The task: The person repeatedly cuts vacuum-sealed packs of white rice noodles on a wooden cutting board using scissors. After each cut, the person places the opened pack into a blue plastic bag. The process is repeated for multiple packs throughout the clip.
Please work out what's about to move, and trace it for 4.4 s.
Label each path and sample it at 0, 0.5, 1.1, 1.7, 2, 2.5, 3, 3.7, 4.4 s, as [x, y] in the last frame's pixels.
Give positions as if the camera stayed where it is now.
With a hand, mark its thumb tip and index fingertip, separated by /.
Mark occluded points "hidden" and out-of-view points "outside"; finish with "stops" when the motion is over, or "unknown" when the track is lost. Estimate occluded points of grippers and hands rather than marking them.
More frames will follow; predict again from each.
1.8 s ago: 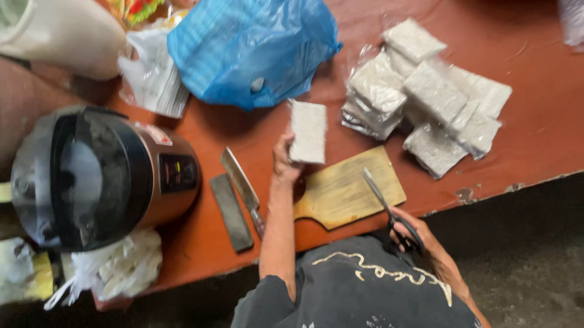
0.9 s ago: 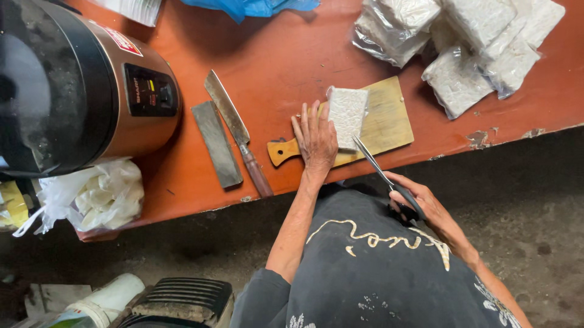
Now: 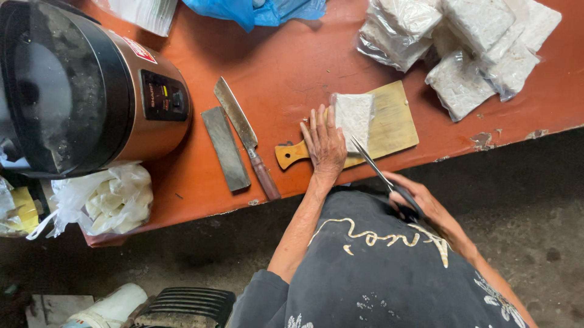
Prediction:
black-handled scissors: [385, 180] [388, 168] [385, 167] [378, 150] [386, 158] [383, 137] [386, 127] [409, 120] [571, 116]
plastic-wrapped white pack: [353, 121] [354, 125] [368, 128] [368, 116] [368, 119] [375, 113] [381, 111] [412, 110] outside
left hand: [340, 130]/[329, 108] [347, 126]/[340, 96] [355, 119]/[345, 99] [354, 116]/[342, 94] [351, 106]/[344, 93] [362, 113]/[349, 89] [363, 101]/[359, 89] [377, 96]/[380, 97] outside
right hand: [396, 192]/[381, 171] [395, 180]/[385, 161] [390, 176]/[382, 158] [385, 159]/[375, 143] [393, 175]/[385, 155] [391, 146]/[381, 132] [399, 124]/[381, 121] [434, 130]/[404, 119] outside/[533, 168]

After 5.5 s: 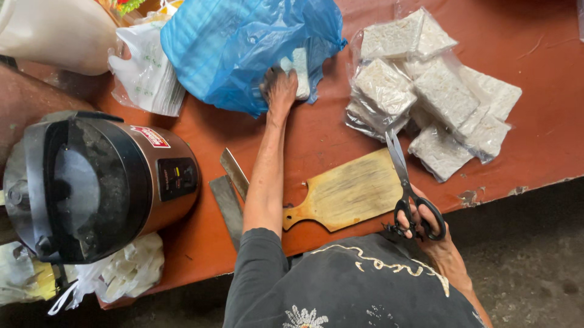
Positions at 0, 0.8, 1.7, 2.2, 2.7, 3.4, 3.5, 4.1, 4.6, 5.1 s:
black-handled scissors: [407, 190] [415, 220] [395, 237] [373, 201] [389, 224] [364, 183] [369, 186] [378, 183] [417, 196] [421, 183]
plastic-wrapped white pack: [297, 71] [355, 187] [355, 185] [355, 183] [358, 181] [358, 176] [361, 179] [366, 200] [411, 94] [411, 74]
blue plastic bag: [249, 52] [261, 159] [261, 159] [261, 159] [261, 159] [261, 159] [261, 159] [261, 159] [261, 159] [235, 20]
left hand: [295, 61]/[281, 62] [344, 202]/[358, 190] [347, 196]/[333, 179] [347, 194]/[332, 177] [349, 187]/[344, 161] [354, 181]/[345, 161] [354, 180]/[345, 161] [356, 184]/[355, 180] [352, 80]/[358, 60] [292, 13]/[290, 13]
right hand: [423, 206]/[402, 184] [414, 237]/[411, 210] [399, 254]/[390, 228] [374, 212]/[368, 190] [393, 240]/[385, 217] [379, 187]/[366, 191] [382, 185]/[369, 192] [389, 187]/[375, 193] [444, 218]/[413, 204] [443, 200]/[413, 186]

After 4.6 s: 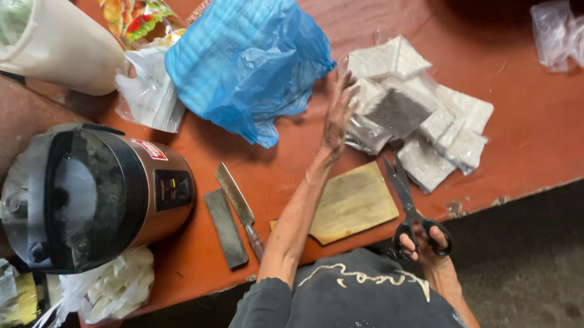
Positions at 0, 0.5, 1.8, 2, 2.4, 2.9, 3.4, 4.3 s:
black-handled scissors: [410, 210] [413, 196] [382, 182] [379, 184] [369, 200] [379, 212] [392, 232] [383, 259]
plastic-wrapped white pack: [397, 111] [397, 94] stops
plastic-wrapped white pack: hidden hidden hidden [272, 68] [290, 78] [303, 151] [341, 199] [344, 201]
blue plastic bag: [248, 67] [240, 51] [238, 55] [235, 50] [232, 50] [247, 146] stops
left hand: [342, 98]/[347, 81] [287, 43]/[286, 42] [264, 40]/[261, 35] [271, 37]/[269, 31] [284, 59]/[284, 55] [283, 152]/[285, 123] [345, 233]/[353, 219] [337, 211]/[325, 193]
right hand: [437, 230]/[407, 218] [435, 212]/[406, 200] [400, 196]/[380, 181] [396, 197]/[378, 183] [382, 212]/[368, 192] [387, 224]/[377, 206] [396, 246]/[389, 224] [386, 274]/[380, 249]

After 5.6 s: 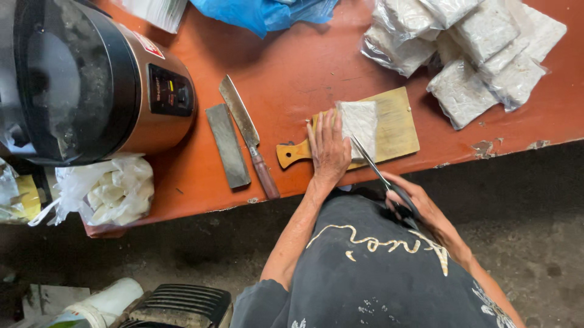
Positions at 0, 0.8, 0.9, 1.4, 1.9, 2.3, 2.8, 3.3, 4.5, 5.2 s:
black-handled scissors: [385, 181] [381, 169] [380, 170] [376, 160] [386, 172] [378, 149] [412, 137] [398, 181] [403, 148] [438, 171]
plastic-wrapped white pack: [358, 129] [363, 138] [365, 137] [370, 135] [371, 137] [373, 133] [371, 135] [366, 139] [370, 139] [461, 29]
left hand: [349, 137]/[338, 113] [349, 141]/[339, 116] [349, 140]/[338, 116] [351, 125]/[344, 108] [357, 129]/[347, 109] [355, 121]/[348, 109] [364, 124]/[354, 105] [345, 114]/[343, 106] [358, 124]/[351, 110] outside
right hand: [386, 190]/[379, 172] [385, 180]/[378, 162] [384, 180]/[378, 162] [382, 171]/[375, 153] [395, 183]/[385, 166] [388, 159]/[378, 145] [428, 145]/[406, 137] [402, 191]/[392, 175] [411, 158]/[402, 141] [449, 189]/[436, 165]

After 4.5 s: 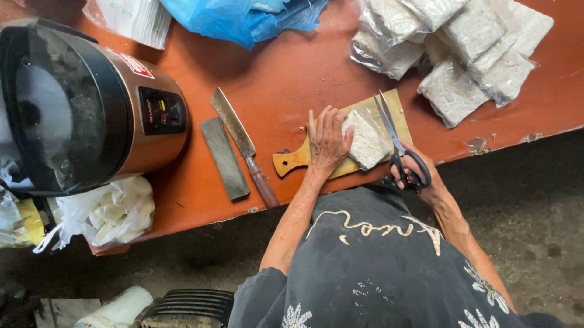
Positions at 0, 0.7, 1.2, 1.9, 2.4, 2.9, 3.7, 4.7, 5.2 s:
black-handled scissors: [398, 148] [434, 168] [427, 157] [386, 152] [398, 148] [407, 180] [401, 197] [393, 189] [390, 176]
plastic-wrapped white pack: [365, 139] [448, 25] outside stops
plastic-wrapped white pack: hidden hidden hidden hidden [330, 74] [351, 143] [358, 136] [355, 134] [366, 131]
blue plastic bag: [242, 18] [242, 18] outside outside [244, 10] stops
left hand: [352, 127]/[343, 114] outside outside outside [327, 79]/[320, 69] [332, 151]/[342, 137] [346, 145]/[336, 125] [347, 145]/[331, 124] [354, 130]/[342, 103]
right hand: [406, 158]/[397, 140] [446, 186]/[432, 161] [437, 170]/[426, 150] [392, 161]/[384, 146] [405, 161]/[396, 144] [411, 196]/[402, 171] [410, 211]/[395, 187] [398, 200]/[386, 180] [397, 188]/[388, 169]

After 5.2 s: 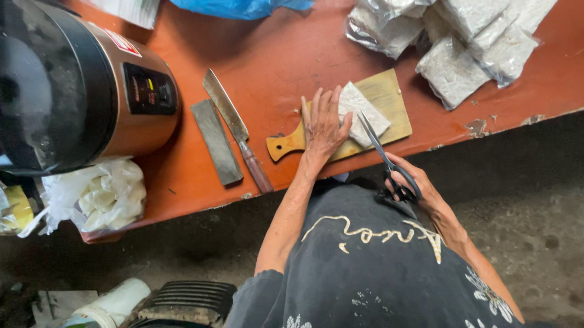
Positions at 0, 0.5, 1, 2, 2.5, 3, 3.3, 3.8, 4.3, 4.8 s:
black-handled scissors: [387, 162] [369, 114] [364, 107] [439, 91] [453, 60] [414, 105] [410, 116] [405, 150] [399, 174] [380, 143]
plastic-wrapped white pack: [362, 115] [358, 111] [355, 108] outside outside outside outside hidden hidden hidden
plastic-wrapped white pack: hidden hidden hidden hidden hidden hidden outside [356, 107] stops
blue plastic bag: [239, 7] [239, 7] [239, 7] [239, 7] [239, 7] outside outside outside stops
left hand: [350, 115]/[338, 86] [350, 113]/[337, 88] [337, 86]/[336, 83] [399, 64]/[403, 25] [401, 8]/outside outside outside [349, 111]/[343, 78] [344, 121]/[332, 98] [345, 119]/[332, 98]
right hand: [393, 174]/[385, 155] [378, 115]/[367, 106] [374, 109]/[360, 101] [428, 114]/[446, 84] [440, 75]/[465, 42] [407, 117]/[417, 90] [402, 129]/[411, 103] [402, 168]/[405, 141] [400, 184]/[392, 166] [380, 152]/[374, 133]

